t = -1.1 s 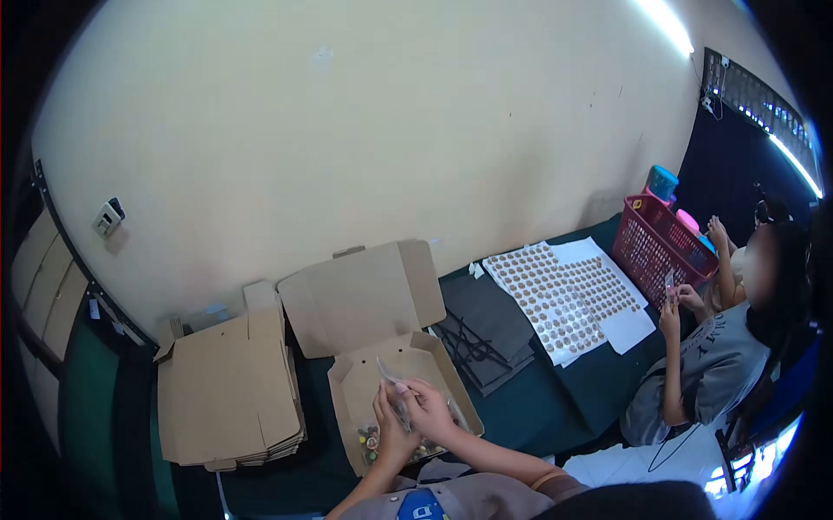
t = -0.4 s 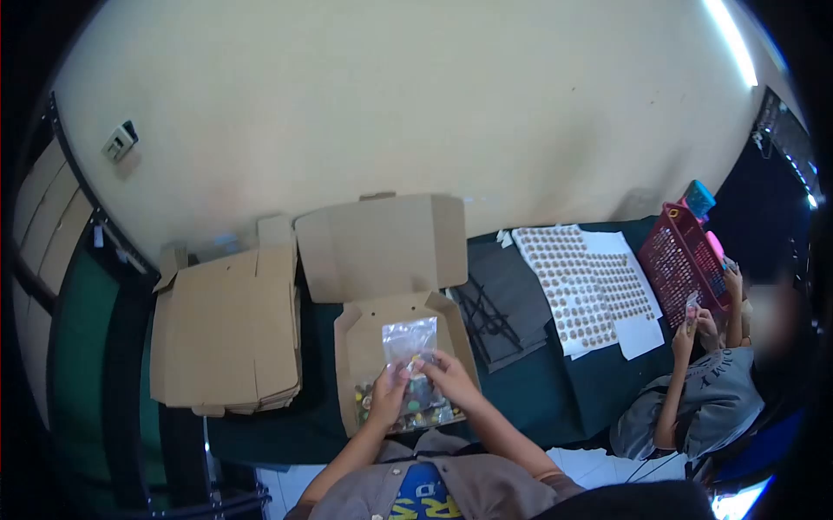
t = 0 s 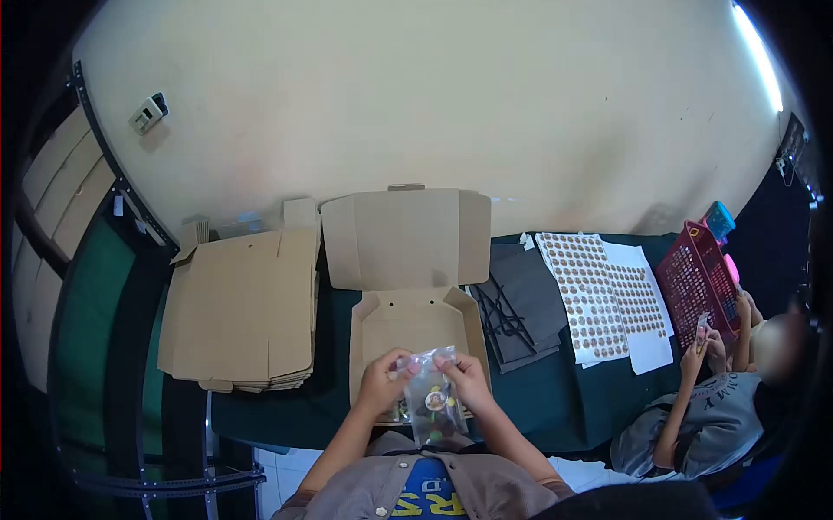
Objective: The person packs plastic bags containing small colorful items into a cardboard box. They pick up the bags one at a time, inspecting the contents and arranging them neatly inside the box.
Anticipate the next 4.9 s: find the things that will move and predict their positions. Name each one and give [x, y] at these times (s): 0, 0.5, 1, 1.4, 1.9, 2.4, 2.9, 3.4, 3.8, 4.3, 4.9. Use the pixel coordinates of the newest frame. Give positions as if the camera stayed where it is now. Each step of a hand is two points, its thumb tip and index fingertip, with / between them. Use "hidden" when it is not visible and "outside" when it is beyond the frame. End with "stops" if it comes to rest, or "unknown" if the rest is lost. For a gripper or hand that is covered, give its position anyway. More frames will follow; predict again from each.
clear plastic bag of colorful items: [433, 396] [434, 378] [423, 365] [424, 386] [450, 367] [429, 361] [431, 350] [406, 372] [421, 349] [413, 364] [422, 361]
left hand: [416, 365]/[413, 370] [388, 368]/[390, 344] [426, 373]/[425, 357] [399, 370]/[404, 371] [453, 395]/[443, 354] [430, 375]/[421, 358] [400, 360]/[381, 330] [425, 383]/[390, 329] [401, 362]/[380, 330] [391, 361]/[393, 354] [390, 363]/[391, 353]
right hand: [441, 359]/[432, 362] [461, 349]/[444, 353] [430, 356]/[441, 343] [444, 356]/[428, 362] [472, 348]/[456, 339] [440, 368]/[435, 353] [468, 361]/[464, 360] [430, 393]/[416, 392] [451, 367]/[443, 363] [445, 380]/[437, 385] [450, 376]/[443, 382]

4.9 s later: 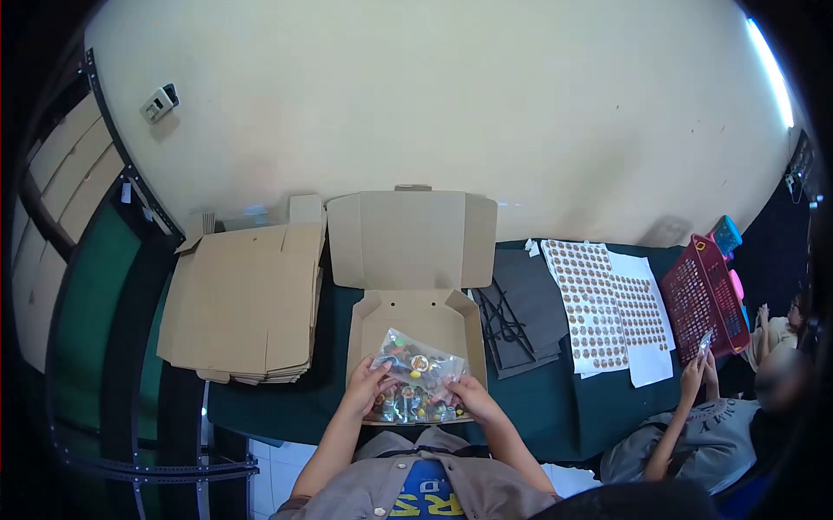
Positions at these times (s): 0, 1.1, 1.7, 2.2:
clear plastic bag of colorful items: [418, 363] [392, 340] stops
left hand: [386, 363]/[388, 354] [391, 402]/[379, 381] stops
right hand: [446, 380]/[438, 386] [414, 348]/[425, 336] [404, 373]/[401, 354] [390, 367]/[390, 349]

